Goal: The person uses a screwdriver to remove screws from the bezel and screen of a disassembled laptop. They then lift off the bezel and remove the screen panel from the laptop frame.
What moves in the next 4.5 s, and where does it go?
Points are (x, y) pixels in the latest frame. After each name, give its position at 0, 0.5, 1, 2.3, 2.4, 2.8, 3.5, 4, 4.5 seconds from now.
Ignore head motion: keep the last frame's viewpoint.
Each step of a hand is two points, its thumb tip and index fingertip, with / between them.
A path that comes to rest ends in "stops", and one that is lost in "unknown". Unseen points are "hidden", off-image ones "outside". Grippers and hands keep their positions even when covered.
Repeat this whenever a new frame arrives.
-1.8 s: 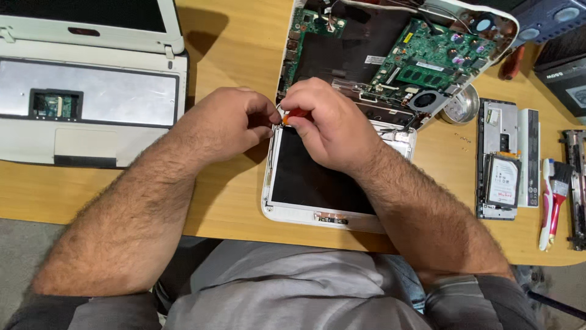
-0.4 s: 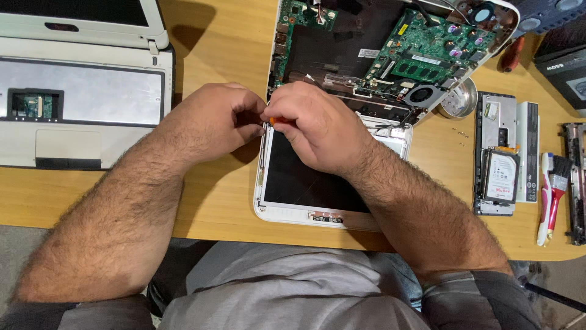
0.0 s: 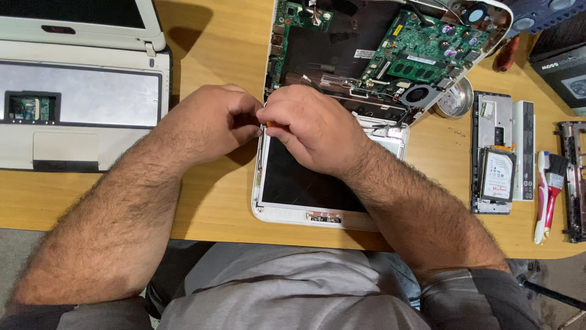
red and orange screwdriver: (272, 124) (272, 123) (271, 127) (281, 112) (278, 117) (277, 119) (275, 123) hidden hidden
left hand: (254, 131)/(259, 119) (254, 131)/(258, 118) (254, 131)/(258, 120) (255, 130)/(258, 119) (255, 129)/(258, 119) (264, 126)/(268, 119) (275, 128)/(270, 119) stops
right hand: (264, 130)/(259, 115) (264, 129)/(257, 114) (263, 131)/(254, 116) (266, 119)/(264, 102) (267, 121)/(263, 109) (280, 114)/(253, 114) (273, 120)/(257, 112) (267, 137)/(257, 117) (266, 139)/(256, 117)

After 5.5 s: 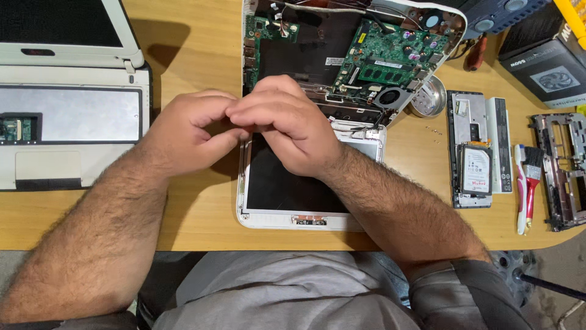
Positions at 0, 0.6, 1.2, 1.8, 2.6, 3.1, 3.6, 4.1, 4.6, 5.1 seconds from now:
red and orange screwdriver: hidden hidden (205, 86) (199, 85) (198, 85) (214, 93) (214, 96) (223, 104) (268, 195) (255, 202)
left hand: (247, 132)/(243, 128) (246, 132)/(248, 121) (228, 106)/(220, 84) (211, 95)/(200, 75) (213, 97)/(201, 76) (229, 105)/(214, 85) (234, 110)/(217, 88) (240, 127)/(240, 106) (257, 213)/(264, 194) (244, 150)/(242, 142)
right hand: (255, 119)/(230, 117) (253, 126)/(231, 114) (277, 104)/(268, 80) (252, 121)/(260, 109) (349, 119)/(348, 116) (446, 139)/(444, 135) (440, 139)/(438, 140) (478, 117)/(478, 119) (269, 217)/(258, 184) (257, 212)/(247, 191)

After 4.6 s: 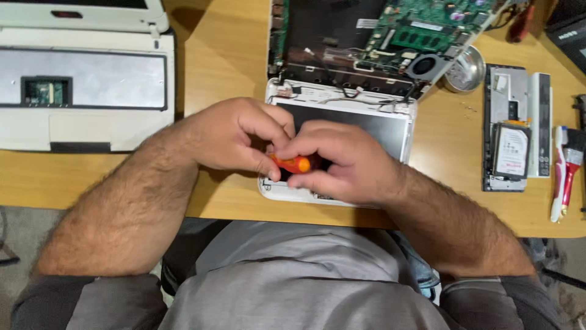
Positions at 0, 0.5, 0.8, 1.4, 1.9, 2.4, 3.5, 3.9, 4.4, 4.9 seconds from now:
red and orange screwdriver: (291, 164) (278, 171) (271, 177) (272, 177) (277, 186) hidden (254, 178) (255, 178) (259, 167) (259, 173)
left hand: (280, 182)/(287, 163) (266, 121)/(265, 112) (265, 129)/(265, 117) (266, 129)/(265, 118) (265, 129)/(265, 119) (264, 129)/(264, 118) (266, 130)/(264, 118) (247, 188)/(257, 172) (261, 193)/(263, 180) (249, 184)/(249, 184)
right hand: (292, 187)/(282, 152) (280, 181)/(270, 159) (273, 186)/(261, 171) (273, 186)/(263, 170) (273, 191)/(261, 180) (256, 200)/(248, 184) (258, 195)/(248, 188) (261, 199)/(249, 189) (261, 199)/(249, 181) (275, 183)/(245, 190)

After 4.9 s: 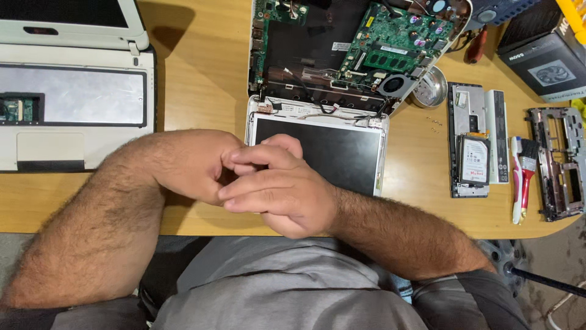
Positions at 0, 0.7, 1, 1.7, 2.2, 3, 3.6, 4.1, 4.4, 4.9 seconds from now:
red and orange screwdriver: (243, 189) (243, 197) hidden hidden hidden (261, 171) (242, 117) (241, 118) (242, 119) (232, 110)
left hand: (232, 200)/(233, 201) (242, 212)/(247, 201) (236, 185)/(245, 179) (253, 149)/(253, 139) (252, 155)/(255, 145) (253, 185)/(259, 173) (262, 137)/(261, 112) (261, 134)/(255, 111) (262, 137)/(256, 113) (251, 127)/(246, 107)
right hand: (259, 199)/(229, 207) (243, 221)/(235, 214) (257, 197)/(234, 201) (251, 199)/(236, 198) (249, 204)/(232, 199) (274, 173)/(264, 163) (310, 153)/(312, 118) (292, 146)/(299, 140) (295, 143)/(296, 140) (407, 104)/(406, 110)

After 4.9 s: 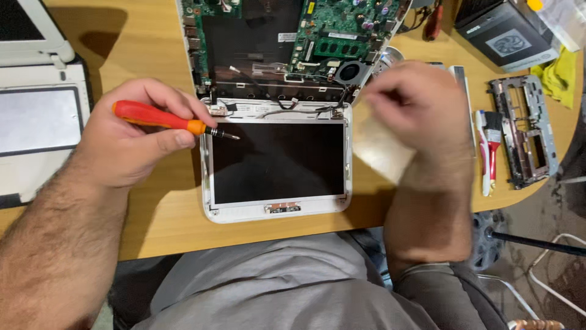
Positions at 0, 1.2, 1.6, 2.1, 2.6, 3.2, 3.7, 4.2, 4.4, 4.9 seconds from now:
red and orange screwdriver: (172, 121) (180, 105) (189, 104) (199, 93) (211, 78) stops
left hand: (195, 137)/(186, 116) (168, 126)/(156, 127) (183, 130)/(157, 113) (213, 141)/(218, 114) (216, 149)/(205, 112) (223, 180)/(208, 119) (223, 181)/(208, 118) (220, 183)/(208, 117) (216, 195)/(211, 117) (267, 206)/(264, 121)
right hand: (363, 92)/(362, 98) (397, 99)/(394, 102) (343, 132)/(343, 132) (342, 144)/(337, 128) (342, 156)/(330, 126) (317, 163)/(310, 128) (328, 143)/(326, 116) (352, 136)/(339, 115) (352, 133)/(337, 113) (339, 191)/(330, 131)

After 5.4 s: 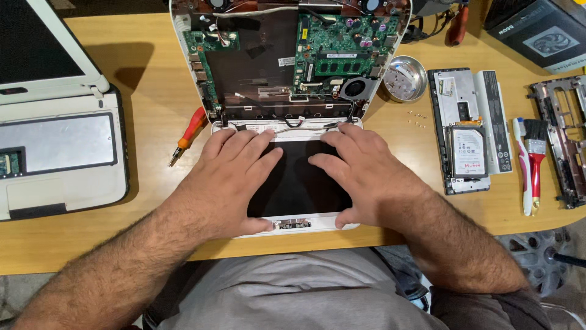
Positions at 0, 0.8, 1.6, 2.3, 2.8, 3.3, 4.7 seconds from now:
black LCD screen panel: (293, 178) (291, 178) (292, 179) (291, 176) (294, 180) (316, 158) (333, 143)
left hand: (269, 228)/(277, 151) (266, 223)/(278, 162) (270, 226)/(284, 160) (268, 227)/(284, 154) (271, 237)/(282, 148) (149, 143)/(223, 93) (295, 128)/(296, 131)
right hand: (339, 227)/(315, 158) (339, 225)/(317, 153) (336, 214)/(320, 155) (336, 223)/(316, 154) (340, 230)/(317, 151) (371, 220)/(340, 140) (424, 214)/(348, 141)

